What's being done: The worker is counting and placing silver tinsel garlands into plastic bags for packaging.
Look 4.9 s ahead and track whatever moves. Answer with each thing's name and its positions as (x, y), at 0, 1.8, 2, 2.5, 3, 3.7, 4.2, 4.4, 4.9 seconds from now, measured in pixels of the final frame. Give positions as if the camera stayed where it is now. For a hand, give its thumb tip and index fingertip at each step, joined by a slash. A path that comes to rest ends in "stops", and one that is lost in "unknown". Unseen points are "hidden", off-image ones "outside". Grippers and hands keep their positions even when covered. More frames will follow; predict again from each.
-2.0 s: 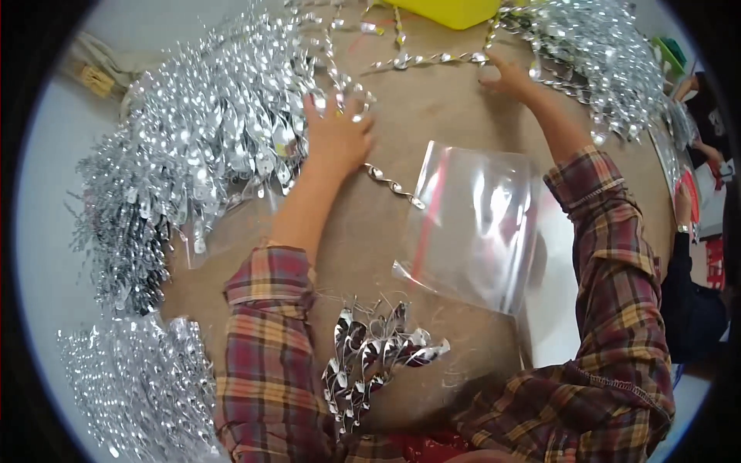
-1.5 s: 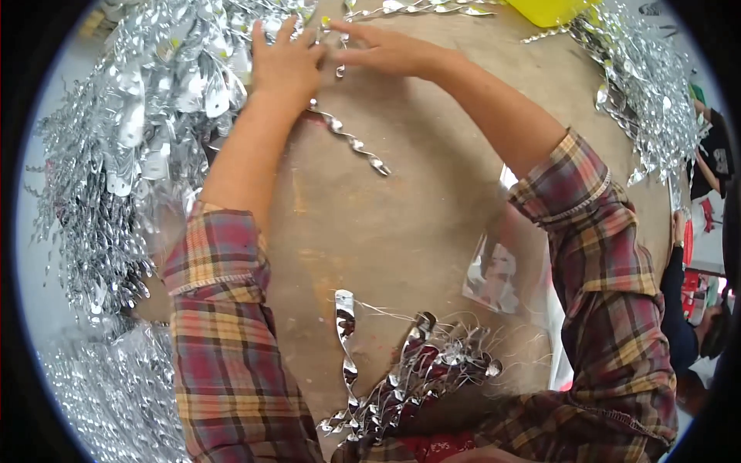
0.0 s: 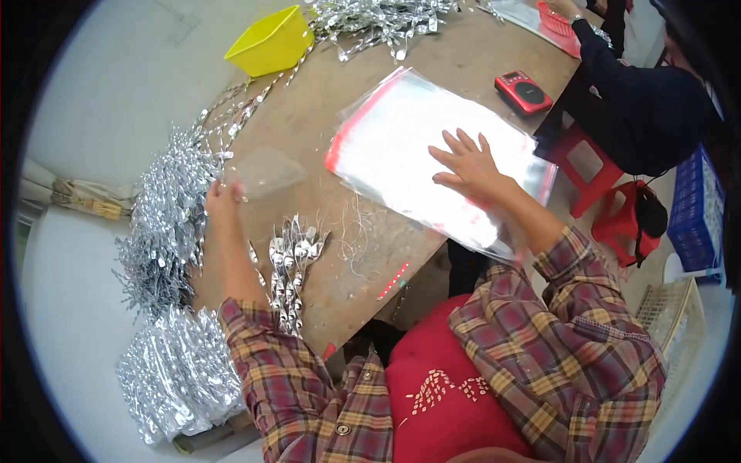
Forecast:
bunch of twisted silver tinsel strips: (289, 272) (289, 272) (289, 272) (298, 262) (273, 251) (276, 283) (292, 278) stops
left hand: (228, 182)/(221, 175) (441, 214)/(429, 182) (362, 254)/(325, 226) (314, 296)/(284, 282) (294, 288)/(273, 269) (296, 305)/(259, 291) (292, 313)/(264, 296) (286, 307)/(259, 292) (324, 288)/(305, 267)
right hand: (433, 186)/(428, 152) (448, 125)/(455, 98) (455, 123)/(460, 101) (448, 120)/(454, 97) (447, 125)/(453, 101) (445, 315)/(401, 189) unknown

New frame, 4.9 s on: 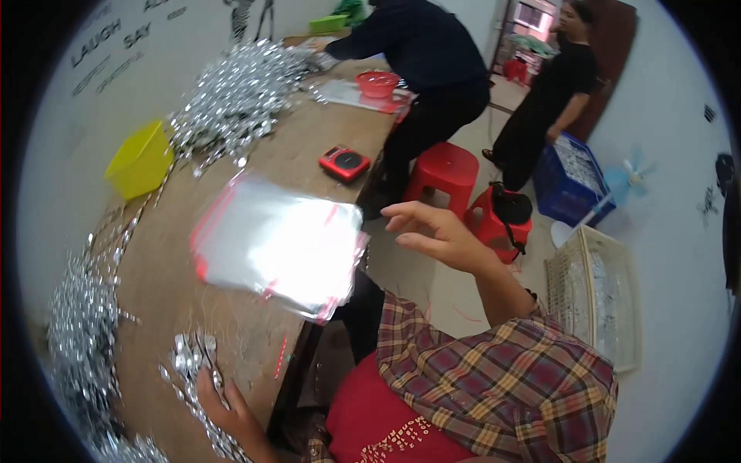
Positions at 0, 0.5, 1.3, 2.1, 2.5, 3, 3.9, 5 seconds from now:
left hand: (224, 389)/(201, 373) (230, 389)/(214, 372) (240, 410)/(220, 396) (247, 454)/(234, 447) (252, 448)/(240, 440) (260, 450)/(250, 440) outside outside/(312, 462)
right hand: (402, 240)/(387, 212) (406, 244)/(394, 220) (380, 273)/(367, 259) (345, 351)/(325, 347) (350, 359)/(330, 356) (358, 361)/(340, 361) (350, 361)/(334, 361) (359, 390)/(347, 385)

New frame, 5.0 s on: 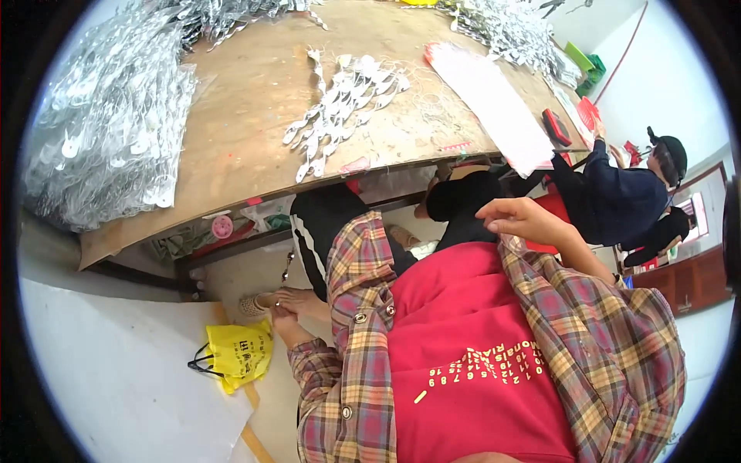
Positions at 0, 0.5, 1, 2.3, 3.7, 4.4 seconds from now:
bunch of twisted silver tinsel strips: (339, 110) (339, 110) (339, 110) (356, 87) stops
single twisted silver tinsel strip: hidden (257, 310) (536, 148) (522, 130) (416, 81) (399, 157)
left hand: (251, 290)/(254, 284) (221, 314)/(222, 311) (386, 167)/(373, 150) (355, 127)/(331, 95) (410, 51)/(412, 78) (399, 126)/(402, 133)
right hand: (494, 227)/(483, 216) (459, 246)/(443, 233) (587, 130)/(569, 132) (518, 105)/(502, 118) (461, 111)/(458, 109) (401, 97)/(396, 94)

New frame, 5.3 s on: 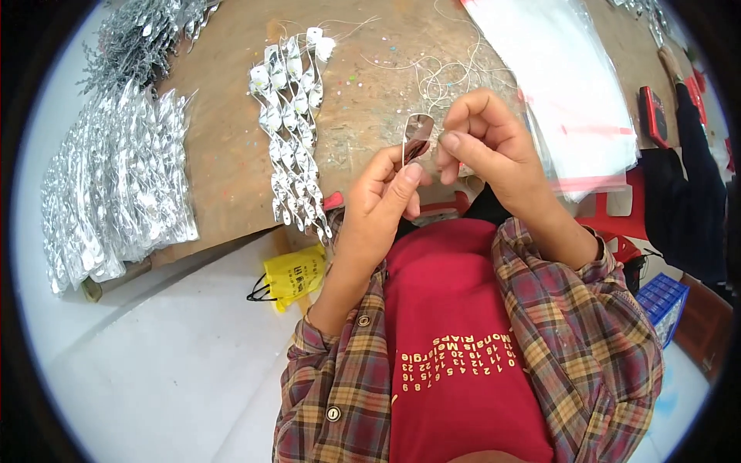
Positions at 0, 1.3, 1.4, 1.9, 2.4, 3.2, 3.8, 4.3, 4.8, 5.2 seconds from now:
single twisted silver tinsel strip: (405, 171) (400, 175) (401, 175) (404, 183) (425, 160) (400, 158) (391, 155) hidden hidden hidden
clear plastic bag with red strip: hidden hidden hidden (502, 74) (502, 74) (502, 74) outside (475, 58) (467, 76) (455, 75)
thin silver string: (443, 133) (428, 127) (429, 129) (421, 144) (427, 143) (399, 147) (387, 144) (400, 126) (394, 133) (389, 139)
left hand: (416, 166)/(423, 147) (418, 175)/(411, 146) (421, 178)/(414, 148) (407, 140)/(414, 140) (417, 150)/(414, 124) (416, 132)/(421, 145) (398, 135)/(405, 140) (420, 132)/(418, 137) (409, 138)/(406, 141) (406, 144)/(403, 149)
right hand: (449, 139)/(447, 127) (442, 132)/(436, 120) (442, 131)/(431, 116) (438, 145)/(426, 136) (434, 134)/(426, 142) (501, 32)/(496, 12) outside (524, 80)/(527, 70) (504, 130)/(507, 125) (467, 145)/(477, 134)

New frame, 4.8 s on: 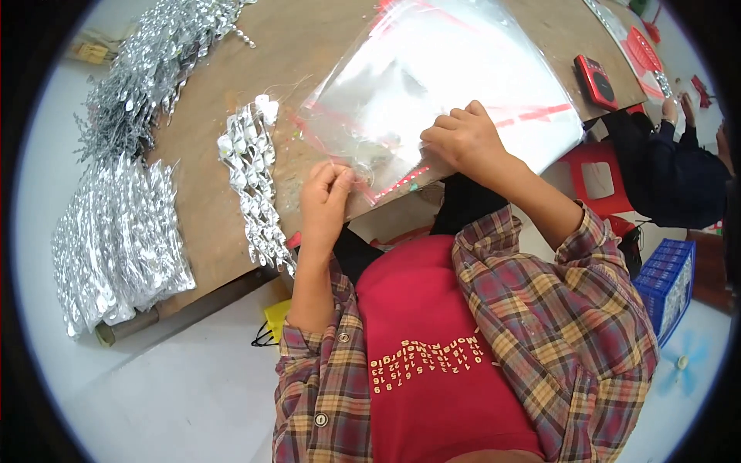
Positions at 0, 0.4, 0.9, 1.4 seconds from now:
left hand: (349, 174)/(349, 177) (345, 180)/(344, 184) (356, 187)/(354, 188) (354, 183)/(351, 194)
right hand: (434, 145)/(434, 140) (402, 168)/(409, 155) (476, 55)/(484, 34) (478, 53)/(482, 46)

